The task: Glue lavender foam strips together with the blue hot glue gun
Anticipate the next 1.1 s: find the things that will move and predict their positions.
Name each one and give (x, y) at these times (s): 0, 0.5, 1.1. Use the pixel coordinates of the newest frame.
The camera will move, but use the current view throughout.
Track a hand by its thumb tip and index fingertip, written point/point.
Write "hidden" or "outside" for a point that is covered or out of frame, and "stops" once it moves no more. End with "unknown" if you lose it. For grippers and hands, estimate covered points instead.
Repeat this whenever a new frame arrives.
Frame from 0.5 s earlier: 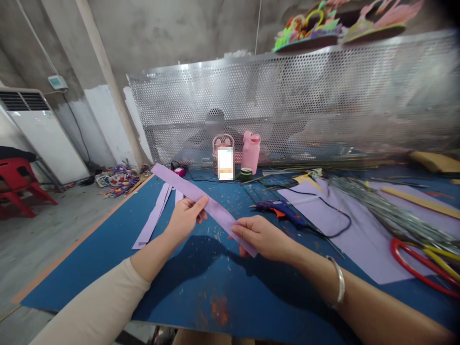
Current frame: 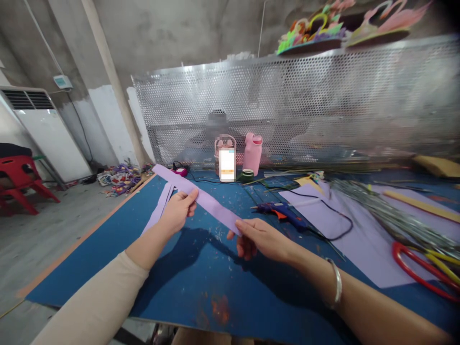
lavender foam strip: (201, 198) (155, 217) (154, 209)
lavender foam strip: (181, 200) (181, 200) (185, 185)
left hand: (202, 188)/(196, 199) (157, 195)/(152, 191) (189, 195)/(187, 183)
right hand: (231, 221)/(232, 241) (228, 240)/(226, 245) (230, 240)/(227, 238)

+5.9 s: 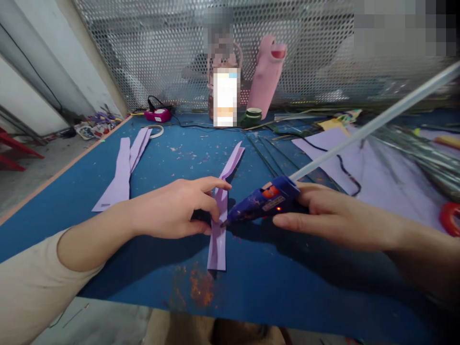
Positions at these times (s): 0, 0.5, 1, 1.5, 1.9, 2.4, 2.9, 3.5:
lavender foam strip: (220, 206) (221, 204) (222, 204) (223, 205) (223, 205) (223, 206) (221, 190) (222, 195)
blue hot glue gun: hidden (269, 194) (269, 194) (270, 189) (268, 180) (294, 155) (319, 127) (308, 139)
left hand: (209, 224)/(216, 224) (203, 239)/(215, 255) (222, 252)/(217, 260) (221, 252)/(218, 262) (220, 248)/(218, 250) (224, 218)/(222, 222) (225, 203)/(223, 202) (219, 183)/(222, 168)

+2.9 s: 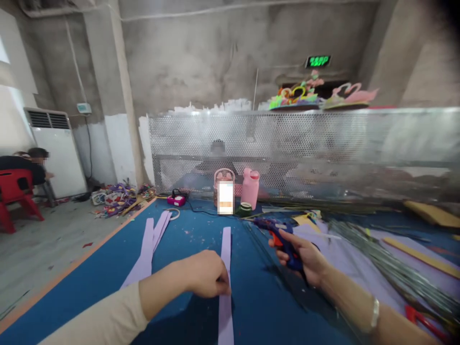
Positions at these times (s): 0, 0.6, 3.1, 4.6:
lavender foam strip: (226, 278) (226, 284) (222, 296) (222, 301)
blue hot glue gun: (280, 237) (279, 242) hidden (256, 255)
left hand: (229, 292)/(228, 292) (224, 270)/(226, 255) (219, 275)/(226, 280) (223, 276)/(225, 277)
right hand: (275, 229)/(270, 246) (278, 242)/(276, 248) unknown

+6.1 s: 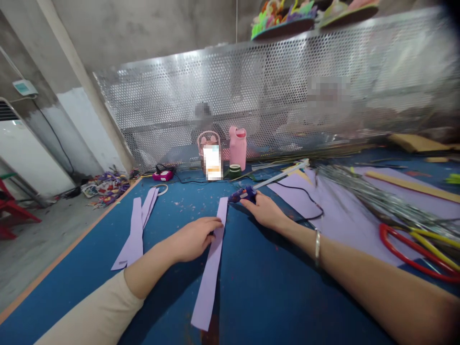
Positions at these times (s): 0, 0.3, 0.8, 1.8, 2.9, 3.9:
lavender foam strip: (214, 257) (214, 259) (214, 260) (203, 242) (189, 250) (190, 252)
blue hot glue gun: (252, 195) (262, 191) (280, 178) (277, 184) (260, 204) (273, 196)
left hand: (212, 236)/(226, 228) (200, 228)/(201, 216) (191, 305)/(201, 265) (194, 250)/(214, 227) (230, 220)/(227, 231) (233, 221)/(231, 230)

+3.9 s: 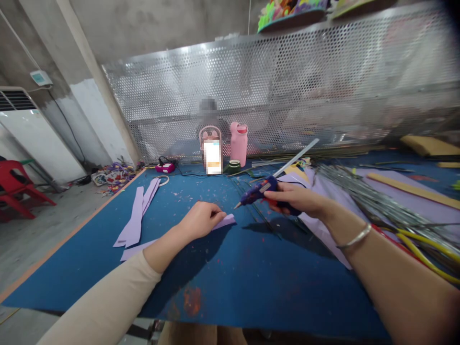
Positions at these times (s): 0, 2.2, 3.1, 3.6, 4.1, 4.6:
lavender foam strip: (183, 237) (171, 239) stops
blue hot glue gun: (263, 191) hidden hidden (248, 167) (241, 174) hidden
left hand: (224, 212)/(223, 220) (221, 235)/(229, 238) (223, 238)/(229, 240) stops

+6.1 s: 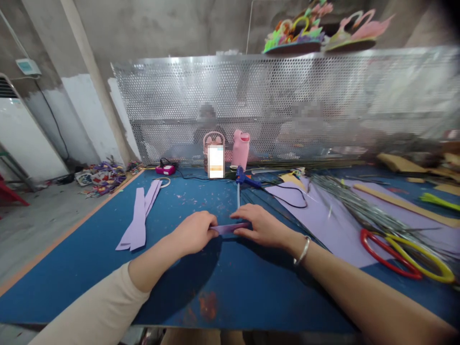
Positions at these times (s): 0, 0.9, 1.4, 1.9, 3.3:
lavender foam strip: (225, 229) (245, 216) (226, 225) (214, 199) (214, 199)
smartphone with lit screen: (216, 161) (216, 161) (216, 161) (219, 160) (264, 206)
left hand: (216, 231)/(216, 231) (203, 193)/(198, 179) (210, 206)/(208, 201) (216, 160)/(196, 153) (255, 225)/(252, 171)
right hand: (236, 227)/(231, 222) (228, 220)/(230, 232) (223, 244)/(224, 246) (231, 238)/(225, 236) (339, 180)/(263, 176)

